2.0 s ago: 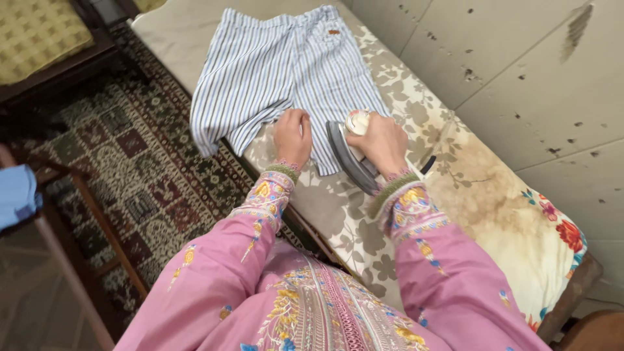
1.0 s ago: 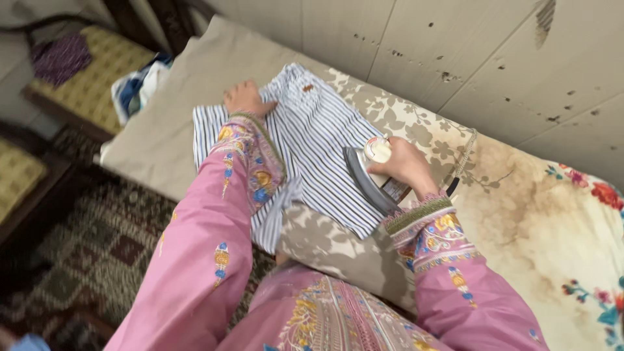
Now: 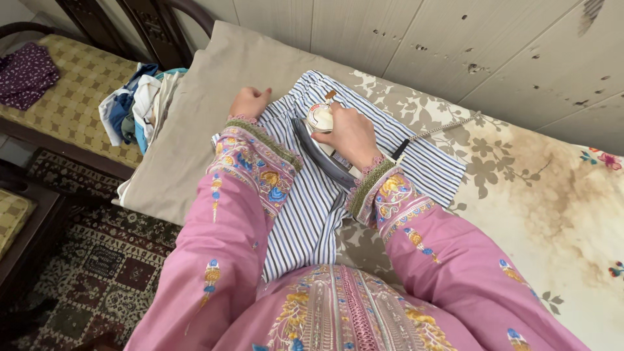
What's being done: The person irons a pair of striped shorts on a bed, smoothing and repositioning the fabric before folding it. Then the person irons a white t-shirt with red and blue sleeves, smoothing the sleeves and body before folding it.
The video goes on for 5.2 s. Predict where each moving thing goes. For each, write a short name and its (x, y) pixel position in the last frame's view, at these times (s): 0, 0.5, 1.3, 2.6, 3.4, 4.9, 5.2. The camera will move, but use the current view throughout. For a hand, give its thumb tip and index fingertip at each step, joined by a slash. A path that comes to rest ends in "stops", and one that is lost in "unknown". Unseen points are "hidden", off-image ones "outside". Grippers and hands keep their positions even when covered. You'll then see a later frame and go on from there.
striped shorts: (320, 190) (324, 181) (325, 180) (317, 176) (323, 178) (322, 139) (322, 139)
cream clothes iron: (326, 146) (378, 187) (370, 146) (372, 158) (324, 110) outside outside
left hand: (269, 92)/(261, 100) (311, 94)/(297, 91) (298, 90)/(290, 89) (291, 84)/(288, 88) (283, 93)/(276, 98) (431, 163)/(417, 133) (445, 172)/(429, 143)
right hand: (312, 139)/(332, 119) (360, 177)/(380, 155) (359, 142)/(374, 120) (358, 148)/(378, 128) (310, 104)/(335, 81) outside outside

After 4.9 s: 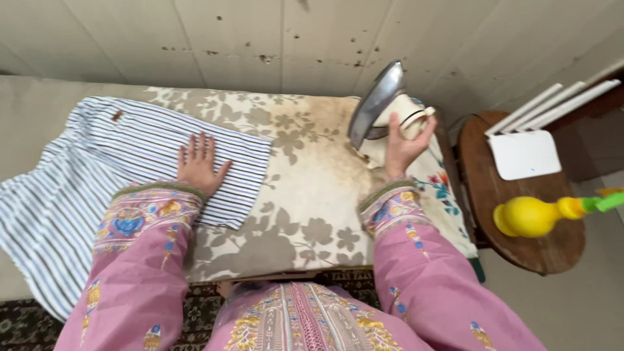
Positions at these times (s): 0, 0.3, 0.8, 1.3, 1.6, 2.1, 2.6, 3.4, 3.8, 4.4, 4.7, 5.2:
striped shorts: (122, 166) (122, 166) (122, 166) (144, 170) (150, 193) (130, 24) (184, 129) (175, 143) (166, 142) (166, 142) (166, 142) (137, 151)
cream clothes iron: (388, 112) (389, 121) (376, 137) (376, 137) (376, 137) (376, 137) (376, 137) (376, 137) (376, 137) (341, 111) (232, 171) (158, 172)
left hand: (229, 160)/(208, 135) (248, 163)/(225, 140) (211, 155)/(207, 142) (61, 132)/(18, 96) (70, 138)/(59, 98) outside (81, 139)/(74, 143) (73, 184)/(52, 167) (248, 166)/(233, 145) (247, 159)/(223, 139) (121, 164)/(71, 149) (44, 175)/(34, 179)
right hand: (392, 114)/(422, 108) (392, 129)/(427, 122) (361, 163)/(407, 164) (228, 164)/(249, 129) (228, 172)/(232, 162) (248, 5)/outside (257, 163)/(254, 157) (263, 214)/(256, 208) (373, 177)/(405, 170) (337, 112)/(360, 104) (220, 163)/(240, 144) (136, 169)/(153, 144)

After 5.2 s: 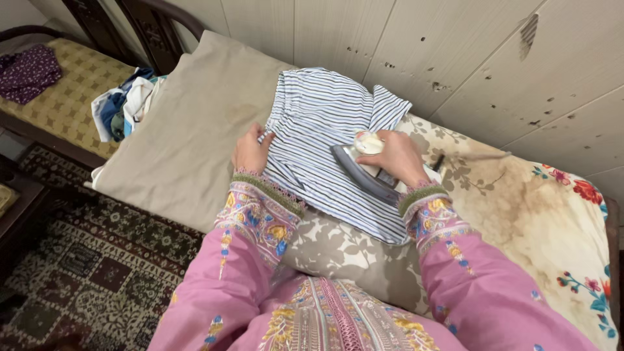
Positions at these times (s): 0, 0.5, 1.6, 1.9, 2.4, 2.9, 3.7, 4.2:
striped shorts: (320, 137) (327, 104) (331, 128) (334, 119) (324, 133) (329, 135) stops
cream clothes iron: (369, 171) (314, 141) (319, 182) (302, 165) (343, 209) (324, 201) (417, 177) (450, 180)
left hand: (272, 136)/(260, 135) (260, 144)/(249, 144) (261, 139)/(253, 139) (254, 141)/(244, 141) (248, 146)/(239, 144) (251, 147)/(237, 144) (362, 169)/(350, 142) (394, 183)/(386, 152)
right hand: (357, 162)/(373, 144) (305, 136)/(327, 118) (305, 173)/(324, 156) (291, 155)/(310, 138) (331, 210)/(347, 188) (313, 202)/(328, 182) (415, 159)/(442, 161) (451, 166)/(477, 159)

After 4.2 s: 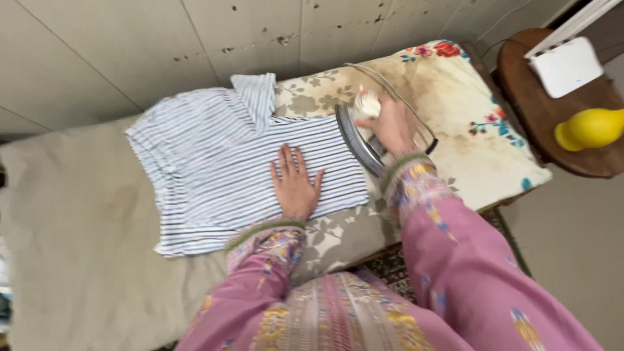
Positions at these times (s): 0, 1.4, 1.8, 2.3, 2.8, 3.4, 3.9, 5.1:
striped shorts: (239, 161) (236, 158) (226, 165) (155, 128) (140, 193) (60, 341) outside outside
cream clothes iron: (365, 135) (450, 102) (450, 102) (450, 102) (450, 102) hidden hidden hidden
left hand: (321, 169)/(295, 146) (161, 169)/(128, 177) (160, 175)/(137, 158) (24, 127)/(5, 101) (3, 241)/outside outside outside outside
right hand: (356, 123)/(374, 100) (289, 129)/(301, 106) (261, 141)/(251, 124) (240, 127)/(234, 88) (218, 118)/(207, 102) (73, 236)/(63, 234) outside outside

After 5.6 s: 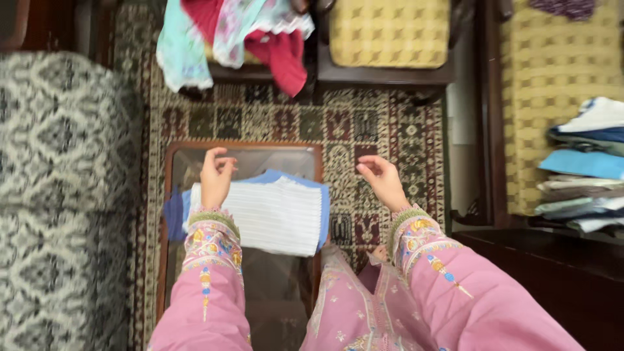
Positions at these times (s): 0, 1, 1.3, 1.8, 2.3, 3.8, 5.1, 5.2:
white t-shirt with red and blue sleeves: (595, 115) (595, 115) (595, 115) (539, 62) (570, 43) outside outside outside
left hand: (231, 160)/(224, 150) (493, 68)/(498, 63) (509, 84)/(518, 79) (493, 108)/(500, 102) (565, 40)/(579, 35) outside outside outside
right hand: (360, 167)/(360, 161) (561, 116)/(559, 116) (570, 103)/(566, 104) (579, 107)/(574, 109) (614, 112)/(605, 115) outside outside outside

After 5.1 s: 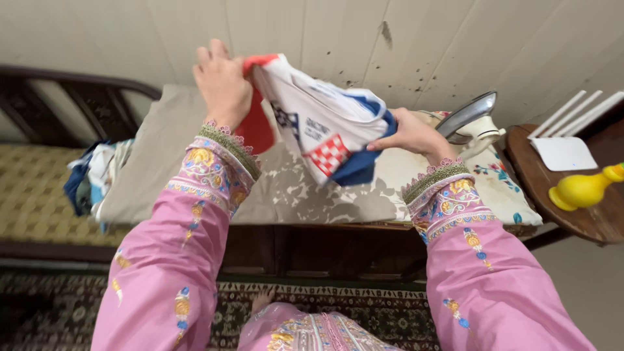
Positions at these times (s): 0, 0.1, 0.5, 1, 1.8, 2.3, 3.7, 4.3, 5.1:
cream clothes iron: (470, 125) (470, 125) (470, 125) (470, 125) (470, 125) (470, 125) (470, 125) (470, 125) (428, 160)
white t-shirt with red and blue sleeves: (317, 122) (299, 119) (190, 133) (232, 111) (233, 166) (248, 164) (261, 168) stops
left hand: (240, 74)/(241, 70) (216, 72)/(219, 69) (50, 88)/(60, 78) (162, 25)/(145, 17) (281, 190)/(280, 175) (276, 176)/(279, 172) (359, 185)/(355, 165) (363, 201)/(354, 178) (313, 206)/(314, 200)
right hand: (373, 148)/(366, 125) (360, 131)/(358, 109) (267, 120)/(264, 112) (295, 108)/(283, 101) (328, 180)/(325, 171) (367, 194)/(362, 183) (347, 215)/(363, 192) (437, 218)/(471, 229) (429, 153)/(438, 150)

